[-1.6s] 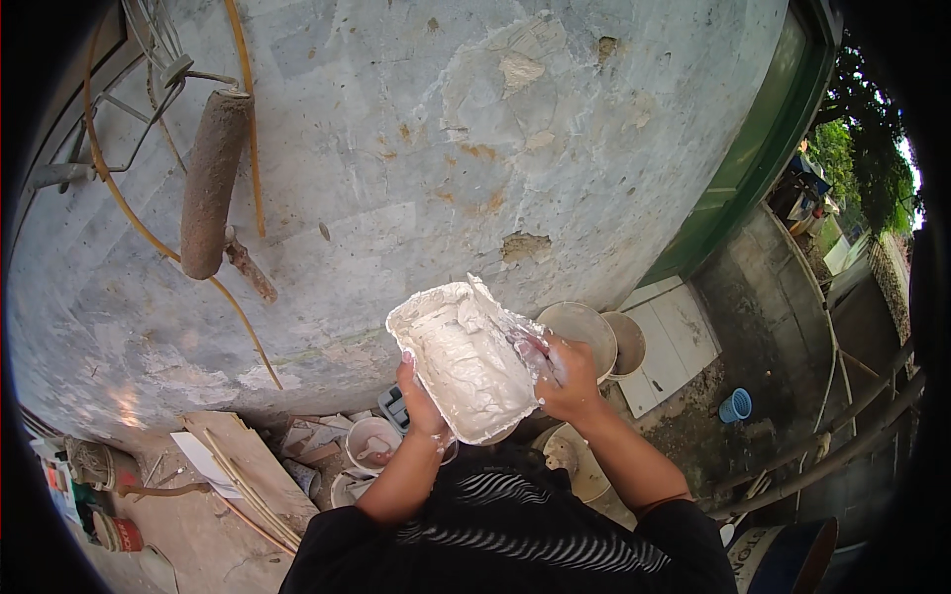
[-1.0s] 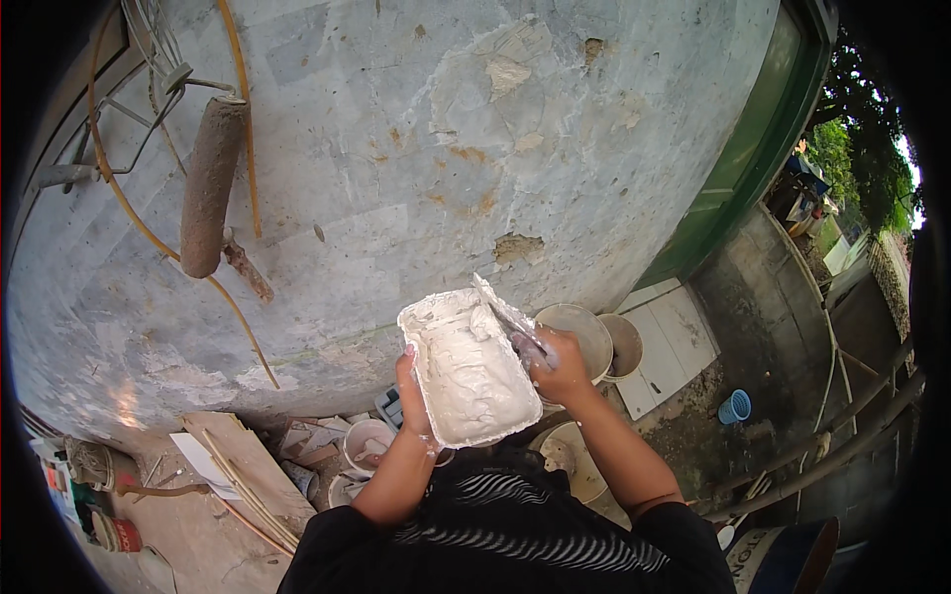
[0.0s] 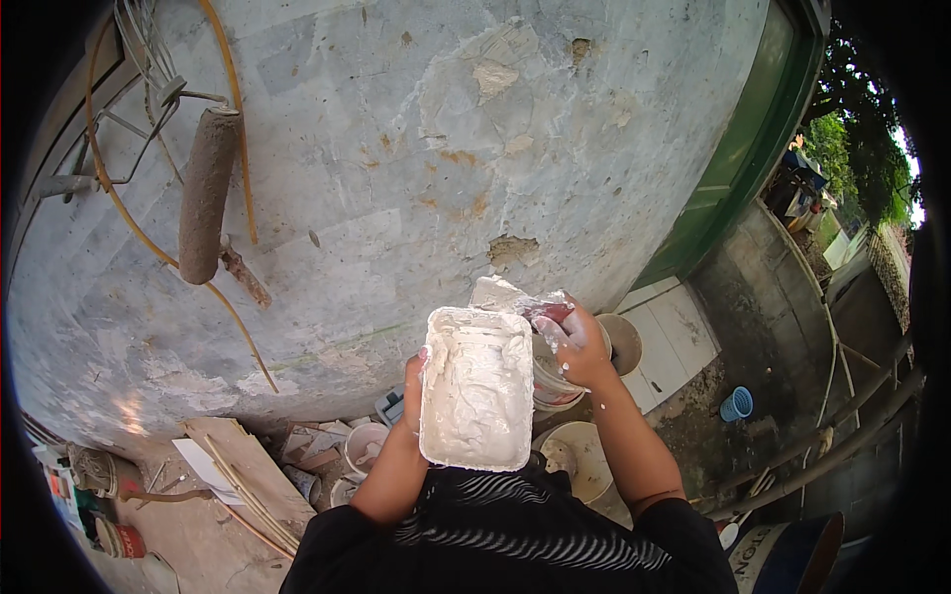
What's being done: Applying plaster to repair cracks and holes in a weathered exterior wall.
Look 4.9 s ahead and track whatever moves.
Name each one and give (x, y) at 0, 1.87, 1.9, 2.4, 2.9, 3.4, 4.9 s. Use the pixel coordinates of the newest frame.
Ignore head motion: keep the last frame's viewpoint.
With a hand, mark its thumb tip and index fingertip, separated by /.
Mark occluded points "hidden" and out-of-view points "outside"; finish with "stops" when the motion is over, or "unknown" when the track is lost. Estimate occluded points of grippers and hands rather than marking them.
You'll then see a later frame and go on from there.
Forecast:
rectangular plastic tub of plaster: (477, 388) (461, 381) (461, 381) (457, 377) (465, 382) (459, 382) (470, 380)
red plaster-covered putty scraper: (520, 300) (562, 259) (559, 259) (531, 267) (505, 300) (498, 298) (527, 293)
left hand: (422, 345)/(486, 330) (406, 356)/(465, 342) (406, 357)/(463, 342) (400, 354)/(461, 340) (416, 357)/(474, 348) (406, 349)/(465, 339) (418, 345)/(477, 334)
right hand: (539, 321)/(534, 308) (586, 264)/(591, 239) (586, 262)/(589, 239) (559, 250)/(551, 235) (515, 272)/(500, 269) (501, 273)/(489, 271) (547, 265)/(544, 239)

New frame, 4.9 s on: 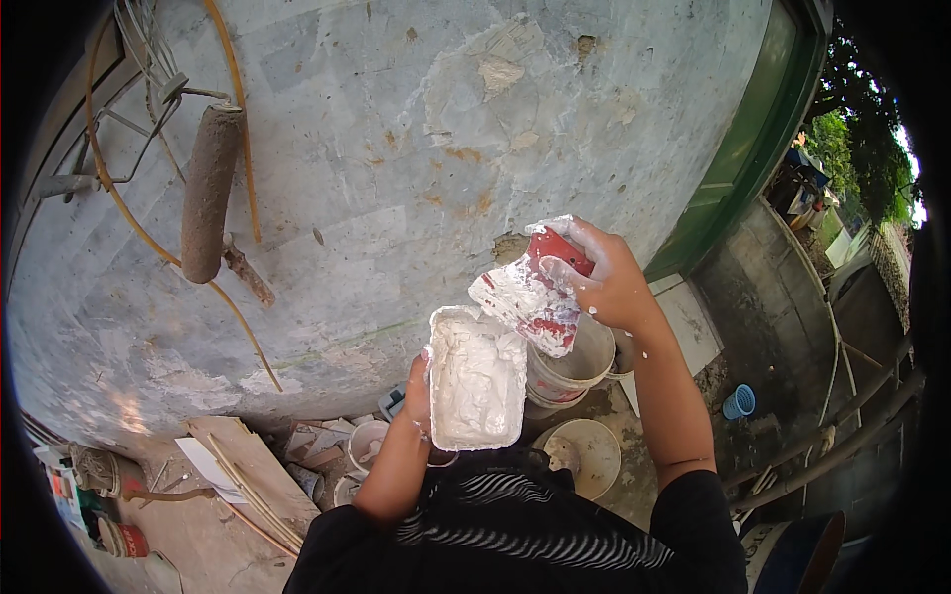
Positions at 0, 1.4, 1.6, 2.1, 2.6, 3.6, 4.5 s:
rectangular plastic tub of plaster: (477, 379) (468, 374) (478, 381) (468, 373) (449, 353) (423, 342) (409, 338)
red plaster-covered putty scraper: (535, 291) (519, 303) (510, 309) (509, 320) (530, 291) (462, 333) (476, 346)
left hand: (424, 343)/(483, 332) (418, 353)/(467, 340) (431, 358)/(475, 348) (412, 342)/(464, 327) (387, 342)/(433, 315) (360, 345)/(403, 306) (358, 357)/(391, 307)
right hand: (556, 263)/(552, 237) (526, 279)/(512, 279) (519, 280)/(506, 278) (535, 299)/(515, 270) (544, 279)/(547, 252) (481, 344)/(472, 303) (477, 345)/(476, 299)

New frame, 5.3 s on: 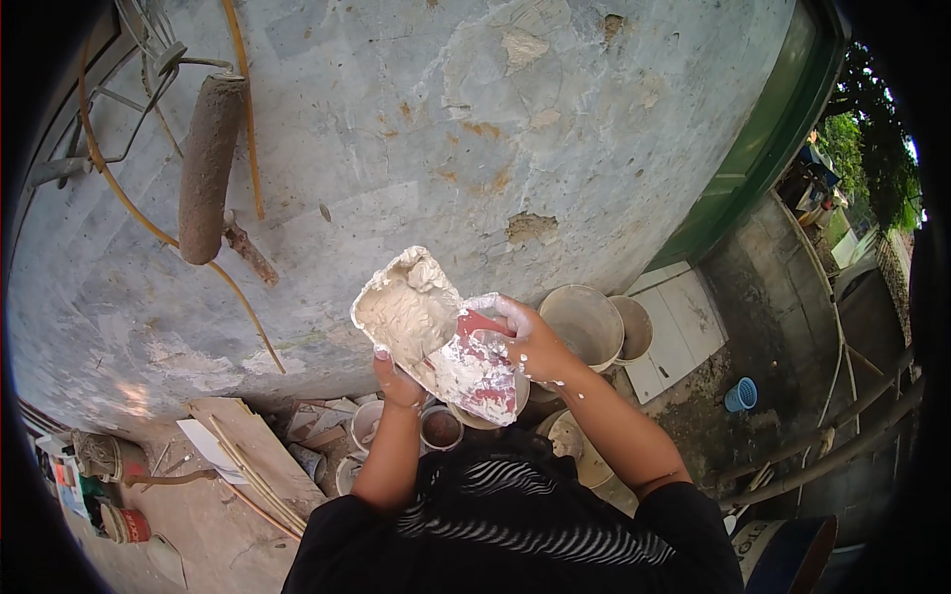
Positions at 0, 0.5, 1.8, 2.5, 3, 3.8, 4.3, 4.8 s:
rectangular plastic tub of plaster: (418, 322) (418, 323) (390, 317) (407, 324) (428, 310) (451, 287) (441, 291) (435, 286)
red plaster-covered putty scraper: (475, 365) (478, 364) (459, 327) (485, 316) (495, 300) (531, 290) (525, 298) (523, 284)
left hand: (372, 349)/(395, 299) (374, 339)/(400, 302) (336, 319)/(363, 290) (355, 336)/(374, 299) (376, 318)/(400, 281) (404, 295)/(427, 260) (393, 301)/(412, 266) (388, 297)/(407, 265)
right hand: (477, 337)/(468, 313) (484, 340)/(479, 310) (474, 300)/(461, 277) (490, 287)/(470, 267) (509, 275)/(492, 260) (544, 279)/(535, 260) (539, 281)/(529, 266) (534, 270)/(526, 256)

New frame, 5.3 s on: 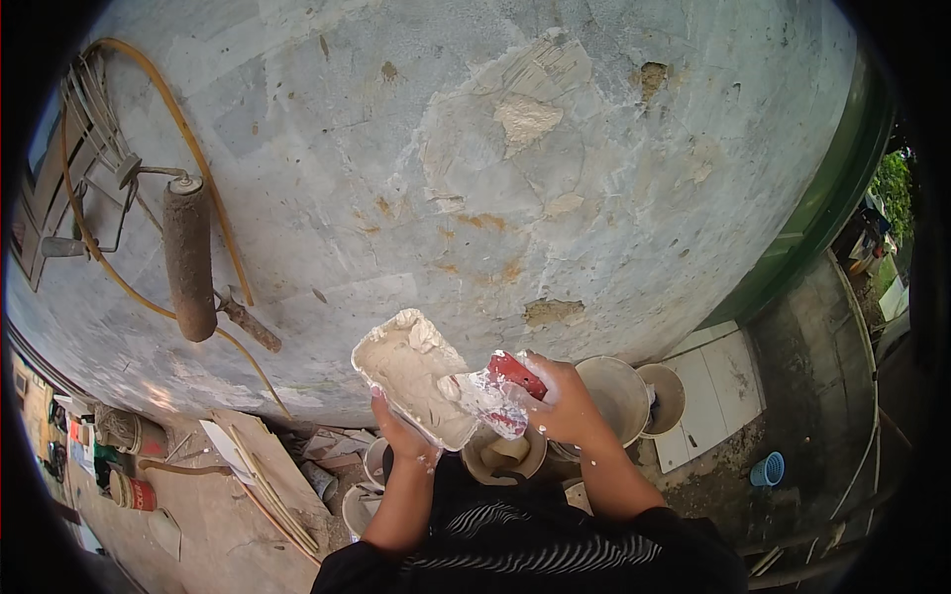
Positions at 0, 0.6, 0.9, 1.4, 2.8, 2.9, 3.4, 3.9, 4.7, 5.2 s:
rectangular plastic tub of plaster: (421, 379) (410, 360) (406, 364) (407, 361) (415, 376) (409, 374) (394, 376) (413, 384) (400, 393) (392, 400)
red plaster-covered putty scraper: (498, 394) (510, 391) (519, 397) (509, 381) (514, 382) (493, 408) (523, 392) (627, 264) (647, 146) (559, 130)
left hand: (371, 387)/(400, 351) (358, 370)/(386, 332) (356, 374)/(381, 339) (358, 366)/(385, 332) (358, 380)/(391, 344) (354, 377)/(387, 342) (342, 380)/(371, 346) (355, 384)/(392, 344) (342, 398)/(375, 353) (336, 406)/(367, 361)
right hand: (512, 389)/(514, 366) (526, 380)/(521, 354) (534, 388)/(526, 361) (516, 398)/(506, 381) (530, 406)/(525, 394) (526, 423)/(513, 414) (549, 415)/(534, 403) (646, 271)/(637, 246) (662, 155)/(664, 134) (575, 138)/(589, 121)

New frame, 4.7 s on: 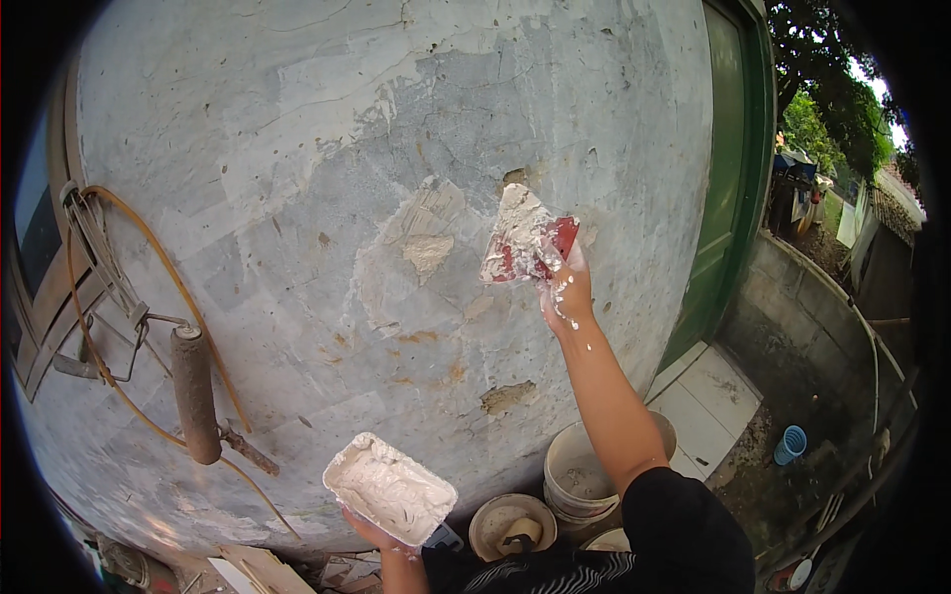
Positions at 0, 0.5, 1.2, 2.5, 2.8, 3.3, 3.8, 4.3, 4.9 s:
red plaster-covered putty scraper: (528, 239) (459, 250) (493, 250) (448, 271) (474, 271) (481, 221) (493, 232) (485, 229) (422, 259)
right hand: (540, 242)/(540, 223) (472, 252)/(481, 235) (511, 272)/(506, 254) (465, 307)/(442, 285) (485, 290)/(481, 271) (489, 240)/(492, 237) (501, 253)/(501, 240) (496, 245)/(500, 245) (448, 292)/(423, 267)

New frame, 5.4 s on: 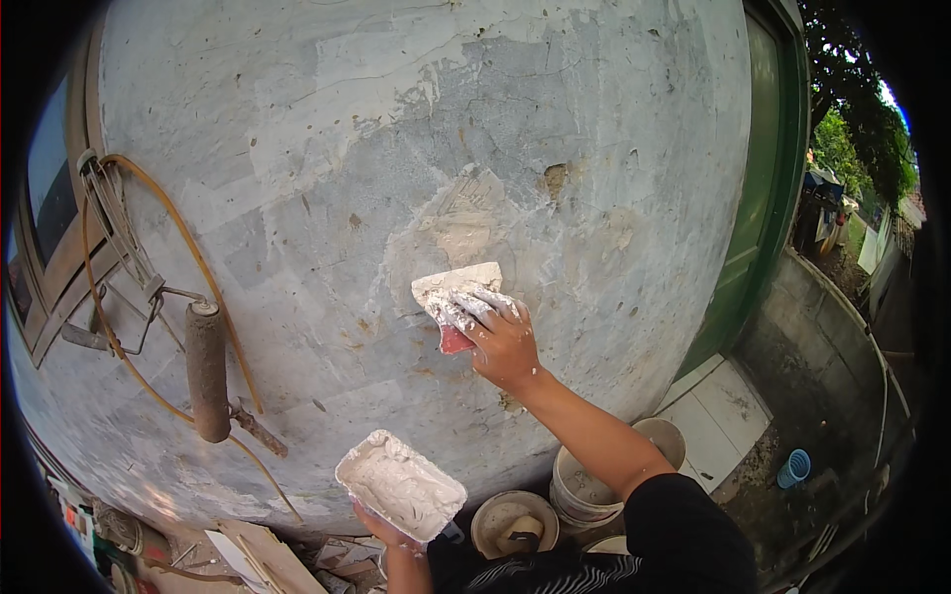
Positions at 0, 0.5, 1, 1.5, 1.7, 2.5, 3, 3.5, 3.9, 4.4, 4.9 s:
rectangular plastic tub of plaster: (401, 487) (400, 490) (402, 482) (400, 484) (399, 484) (396, 486) (407, 479) (417, 479) (428, 484) (451, 485) (436, 493)
red plaster-covered putty scraper: (456, 297) (483, 215) (547, 238) (473, 230) (517, 229) (546, 267) (477, 426) (466, 436) (486, 402) (469, 419) (523, 392)
right hand: (484, 334)/(458, 308) (485, 240)/(489, 237) (545, 256)/(547, 260) (482, 250)/(493, 253) (518, 248)/(525, 254) (552, 286)/(552, 279) (496, 419)/(477, 419) (477, 431)/(466, 436) (500, 400)/(483, 402) (487, 421)/(473, 428) (521, 405)/(525, 432)

